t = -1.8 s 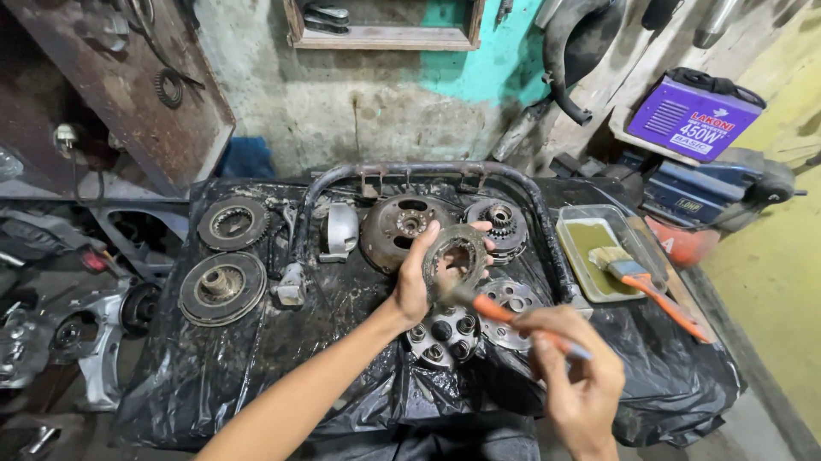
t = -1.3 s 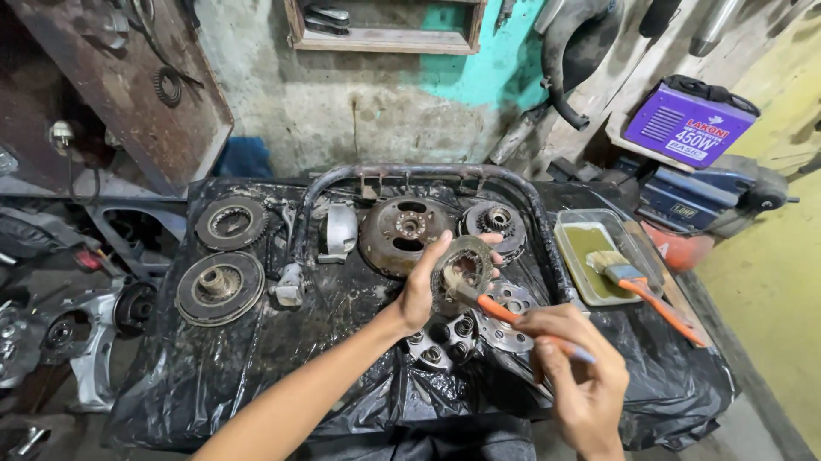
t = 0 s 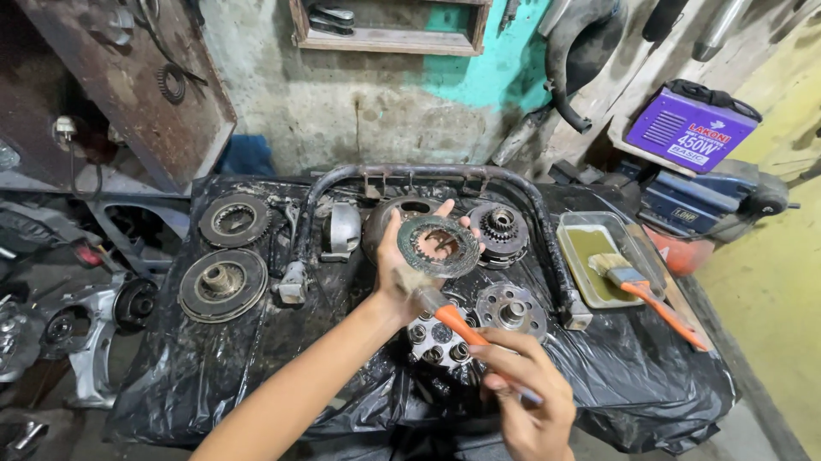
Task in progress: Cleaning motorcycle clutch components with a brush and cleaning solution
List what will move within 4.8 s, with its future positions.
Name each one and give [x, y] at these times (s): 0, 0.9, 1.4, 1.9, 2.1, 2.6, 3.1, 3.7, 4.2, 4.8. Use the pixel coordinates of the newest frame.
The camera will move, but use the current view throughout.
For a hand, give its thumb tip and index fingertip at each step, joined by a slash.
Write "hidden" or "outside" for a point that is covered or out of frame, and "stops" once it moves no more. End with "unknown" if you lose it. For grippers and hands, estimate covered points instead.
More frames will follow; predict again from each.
toothed metal clutch ring: [437, 246] [465, 283] [465, 284] [463, 269] [462, 268] [453, 261] [451, 261] [455, 265] [461, 271] [463, 270]
orange-handled paintbrush: [462, 328] [540, 299] [535, 291] [560, 286] [561, 290] [514, 319] [534, 298] [527, 296] [514, 306] [513, 303]
left hand: [394, 208]/[450, 204] [446, 229]/[509, 235] [448, 231]/[510, 238] [449, 230]/[496, 228] [447, 233]/[485, 233] [433, 227]/[479, 222] [428, 225]/[479, 217] [429, 230]/[485, 226] [431, 229]/[496, 234] [431, 230]/[498, 236]
right hand: [493, 372]/[477, 354] [591, 325]/[569, 314] [585, 303]/[562, 296] [614, 294]/[590, 303] [614, 291]/[596, 304] [559, 329]/[537, 327] [569, 314]/[550, 309] [571, 306]/[552, 307] [564, 321]/[543, 315] [568, 309]/[544, 306]

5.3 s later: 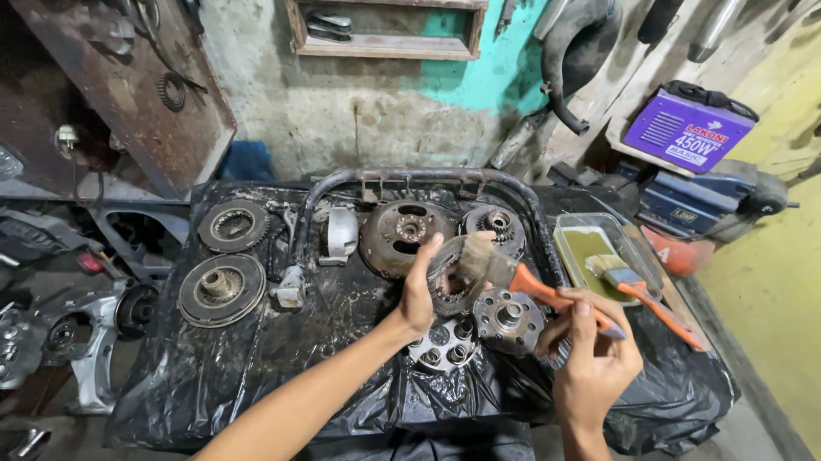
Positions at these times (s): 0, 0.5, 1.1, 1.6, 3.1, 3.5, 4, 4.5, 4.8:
toothed metal clutch ring: [458, 275] [455, 271] [452, 268] [461, 276] [456, 274] [455, 274] [451, 269] [443, 264] [444, 263]
orange-handled paintbrush: [536, 288] [550, 284] [514, 320] [499, 332] [567, 287] [576, 289] [544, 295] [532, 311] [530, 306]
left hand: [436, 237]/[491, 236] [430, 233]/[476, 239] [433, 233]/[483, 228] [449, 244]/[497, 242] [442, 235]/[491, 237] [438, 235]/[488, 235] [432, 232]/[481, 228] [422, 227]/[474, 224] [421, 228]/[469, 224]
right hand: [586, 302]/[566, 303] [596, 290]/[581, 301] [550, 337]/[532, 337] [548, 352]/[527, 345] [626, 285]/[606, 297] [625, 293]/[607, 299] [589, 296]/[574, 304] [587, 304]/[566, 312] [584, 304]/[566, 308]

